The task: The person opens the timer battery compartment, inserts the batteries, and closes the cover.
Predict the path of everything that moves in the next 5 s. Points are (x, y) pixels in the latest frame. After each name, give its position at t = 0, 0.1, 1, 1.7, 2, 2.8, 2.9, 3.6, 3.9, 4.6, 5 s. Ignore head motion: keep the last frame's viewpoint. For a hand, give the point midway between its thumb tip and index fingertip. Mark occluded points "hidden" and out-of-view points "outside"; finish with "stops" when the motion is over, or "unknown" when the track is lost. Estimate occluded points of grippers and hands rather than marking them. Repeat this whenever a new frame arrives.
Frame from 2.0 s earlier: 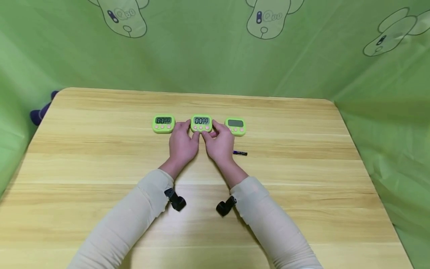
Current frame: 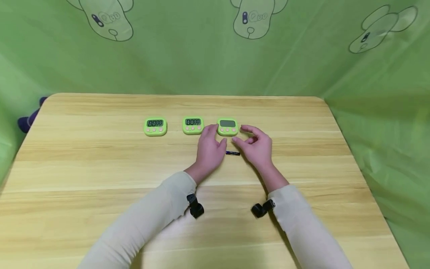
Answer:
green digital timer: (228, 126) (228, 126) (230, 131) (209, 147) (206, 148) (205, 152) stops
left hand: (233, 132) (232, 130) (229, 134) (213, 143) (210, 142) (213, 146) stops
right hand: (247, 133) (246, 132) (249, 137) (225, 153) (224, 153) (223, 149) stops

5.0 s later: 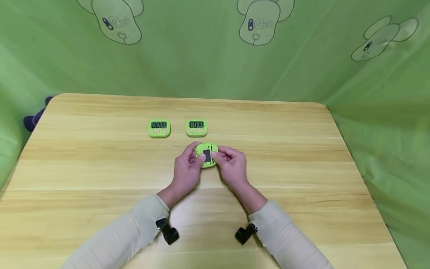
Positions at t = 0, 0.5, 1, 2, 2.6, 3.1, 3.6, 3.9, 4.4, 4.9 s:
small black battery: hidden hidden hidden (235, 156) (235, 156) (220, 152) (212, 150) stops
right hand: (223, 151) (228, 149) (229, 155) (245, 156) (244, 154) (231, 154) (223, 154) (225, 154) (224, 151) (223, 150)

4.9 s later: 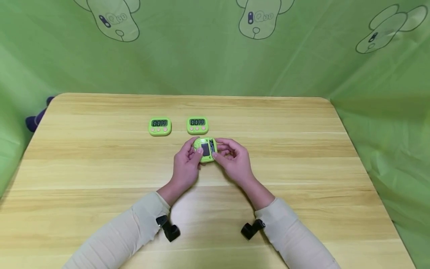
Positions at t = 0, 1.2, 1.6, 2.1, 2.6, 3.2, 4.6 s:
green digital timer: (206, 149) (206, 150) (207, 150) (207, 151) (206, 150) (207, 150) (234, 128)
green battery cover: hidden (223, 151) (218, 150) (215, 150) (214, 149) (216, 150) hidden
left hand: (212, 143) (213, 143) (213, 144) (213, 144) (212, 143) (214, 143) (237, 129)
right hand: (225, 147) (236, 148) (229, 147) (226, 146) (226, 144) (226, 148) (251, 131)

